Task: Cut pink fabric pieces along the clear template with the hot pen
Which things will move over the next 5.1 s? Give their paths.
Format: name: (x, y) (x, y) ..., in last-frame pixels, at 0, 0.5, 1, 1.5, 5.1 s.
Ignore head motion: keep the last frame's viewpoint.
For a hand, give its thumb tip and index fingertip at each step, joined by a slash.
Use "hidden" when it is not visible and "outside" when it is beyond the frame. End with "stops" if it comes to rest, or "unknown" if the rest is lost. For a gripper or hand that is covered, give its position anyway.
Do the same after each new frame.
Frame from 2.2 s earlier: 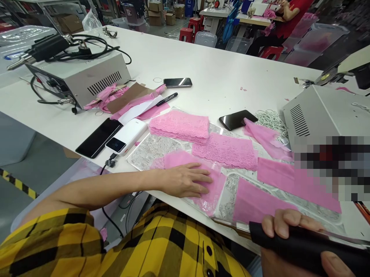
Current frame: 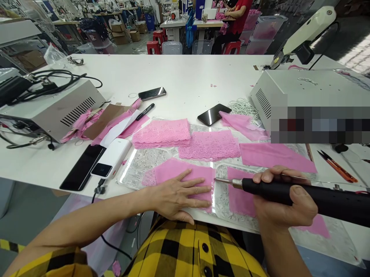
black-handled hot pen with metal tip: (298, 197) (311, 206) (301, 234) (295, 239) (171, 174)
left hand: (194, 224)/(211, 206) (194, 224)/(211, 208) (194, 223)/(210, 209) (195, 222)/(211, 208) (131, 190)/(150, 181)
right hand: (290, 192)/(285, 177) (312, 208)/(298, 186) (315, 242)/(293, 218) (300, 239)/(286, 221) (172, 171)/(165, 161)

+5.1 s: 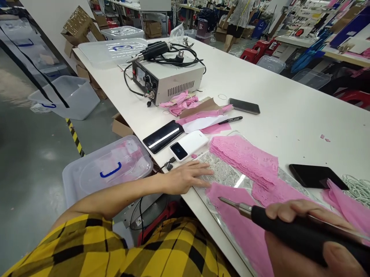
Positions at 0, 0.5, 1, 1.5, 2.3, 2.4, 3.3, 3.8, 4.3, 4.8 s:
black-handled hot pen with metal tip: (312, 240) (280, 216) (275, 217) (289, 213) (288, 212) (286, 212) outside outside outside outside
left hand: (189, 180)/(210, 187) (192, 180)/(210, 189) (193, 183)/(209, 190) (189, 182)/(209, 190) (189, 182)/(208, 190) (190, 182)/(208, 190) (211, 198)/(228, 201) (224, 209)/(235, 210) (248, 226)/(255, 220) (250, 231)/(256, 222)
right hand: (318, 238)/(301, 213) (286, 218)/(278, 200) (277, 213)/(271, 204) (292, 213)/(286, 199) (288, 207)/(282, 195) (286, 208)/(281, 196) outside (345, 220)/(348, 211) (351, 225)/(350, 213) (346, 222)/(350, 213)

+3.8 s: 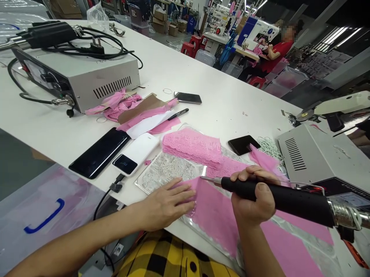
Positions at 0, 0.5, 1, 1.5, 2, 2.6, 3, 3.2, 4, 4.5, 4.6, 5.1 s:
black-handled hot pen with metal tip: (272, 196) (272, 196) (271, 196) (285, 199) outside outside outside outside outside outside outside outside
left hand: (186, 210)/(195, 205) (207, 214)/(212, 204) (210, 218)/(213, 206) (209, 218)/(214, 205) (232, 241)/(237, 223) (236, 238)/(243, 223) (236, 239)/(243, 223) (237, 239)/(243, 223) (239, 257)/(246, 242) (239, 259)/(245, 245) (238, 260)/(244, 249) (239, 266)/(244, 255)
right hand: (256, 183)/(256, 176) (259, 186)/(258, 176) (257, 185)/(258, 176) (268, 184)/(270, 178) (352, 244)/(342, 228) (352, 248)/(347, 232) (350, 246)/(344, 231) (342, 240)/(339, 230) (363, 266)/(349, 246) (352, 261)/(346, 248) (365, 272)/(354, 254) outside/(356, 269)

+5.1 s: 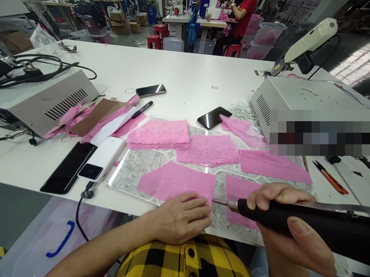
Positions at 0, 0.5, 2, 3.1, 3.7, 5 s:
black-handled hot pen with metal tip: (306, 222) (291, 216) (234, 174) (190, 163) (179, 166) (151, 180)
left hand: (207, 231)/(213, 220) (206, 231)/(210, 219) (154, 192)/(162, 182) (140, 199)/(147, 188) (135, 203)/(142, 194) (127, 212)/(134, 203)
right hand: (294, 218)/(281, 200) (289, 215)/(279, 202) (224, 168)/(224, 163) (182, 158)/(183, 154) (171, 162)/(174, 158) (145, 175)/(149, 168)

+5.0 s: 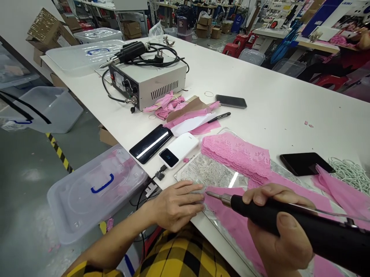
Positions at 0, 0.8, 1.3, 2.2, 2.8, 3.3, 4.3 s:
left hand: (195, 213)/(206, 210) (243, 229)/(260, 235) outside outside outside outside outside/(338, 273)

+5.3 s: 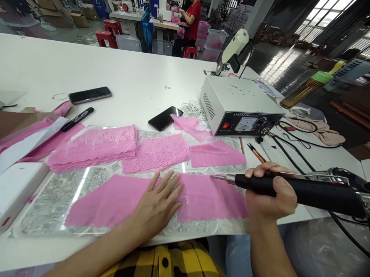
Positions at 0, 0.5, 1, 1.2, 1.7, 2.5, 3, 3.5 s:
black-handled hot pen with metal tip: (286, 189) (313, 195) (304, 189) (326, 201) (339, 215) (329, 206) (355, 227) outside
right hand: (273, 181)/(272, 173) (297, 185)/(295, 177) (286, 180)/(286, 176) (308, 191)/(306, 183) (319, 203)/(316, 194) (305, 192)/(304, 187) (334, 213)/(329, 204) (345, 221)/(343, 212)

